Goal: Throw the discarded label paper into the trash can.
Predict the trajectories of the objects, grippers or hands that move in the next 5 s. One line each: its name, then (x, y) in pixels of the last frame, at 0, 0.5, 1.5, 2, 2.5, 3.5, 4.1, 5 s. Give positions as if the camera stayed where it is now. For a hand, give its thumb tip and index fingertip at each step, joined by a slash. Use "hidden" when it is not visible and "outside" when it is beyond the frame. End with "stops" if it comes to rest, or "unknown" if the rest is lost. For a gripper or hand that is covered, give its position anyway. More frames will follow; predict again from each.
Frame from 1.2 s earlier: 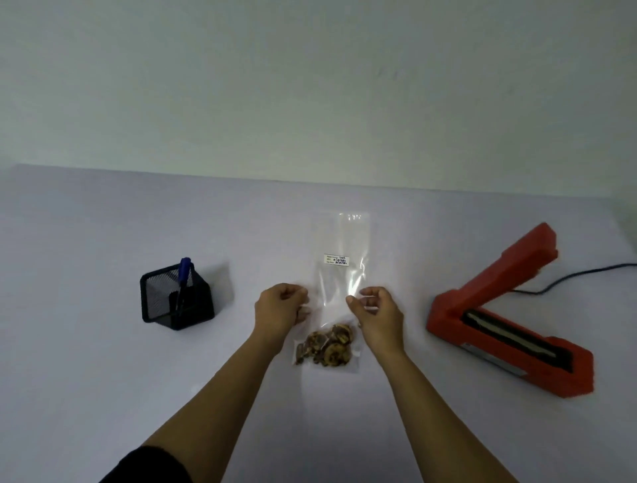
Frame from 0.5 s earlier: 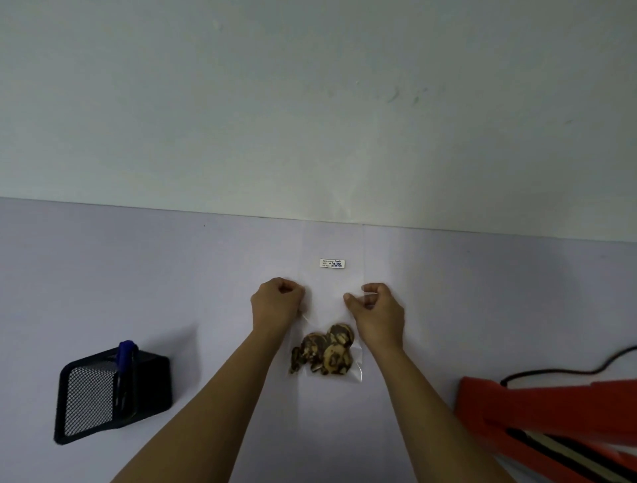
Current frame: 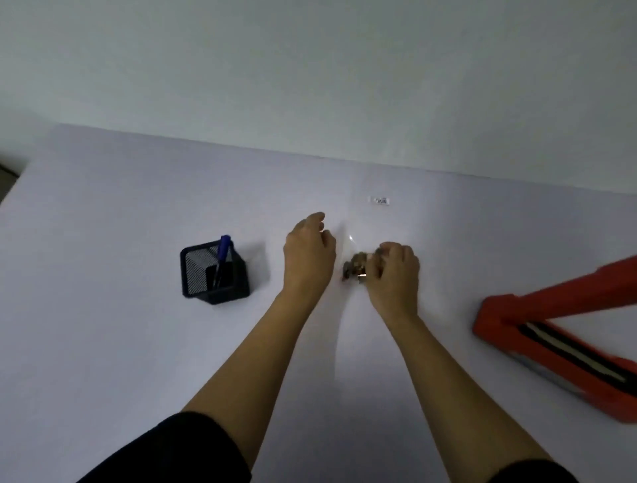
black mesh pen holder with blue pen: (214, 272) (214, 272) (323, 153) (323, 148) (318, 153) stops
small white label backing paper: hidden (249, 363) (249, 363) (249, 363) (243, 374) (231, 397) outside outside
left hand: (321, 231)/(318, 211) (249, 268)/(177, 256) (355, 154)/(298, 130) (356, 148)/(295, 121) (255, 341)/(255, 316) (223, 396)/(215, 372) outside outside
right hand: (373, 256)/(383, 248) (321, 334)/(345, 302) (330, 330)/(358, 297) (331, 330)/(360, 296) (331, 332)/(359, 298) (286, 372)/(311, 329) outside/(142, 479) outside/(164, 472)

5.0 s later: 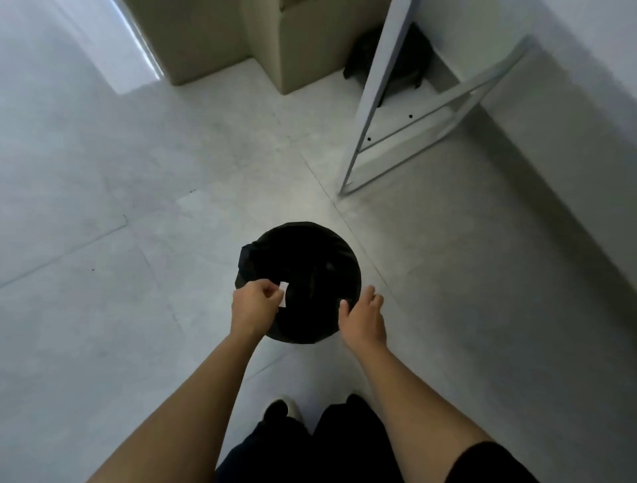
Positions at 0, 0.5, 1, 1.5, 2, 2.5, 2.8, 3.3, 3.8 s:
small white label backing paper: (283, 294) (290, 278) hidden hidden hidden hidden hidden hidden hidden
left hand: (278, 287)/(281, 295) (292, 284)/(289, 289) (254, 230)/(262, 234) unknown
right hand: (345, 297)/(375, 283) (349, 297)/(359, 292) (359, 243)/(385, 225) unknown

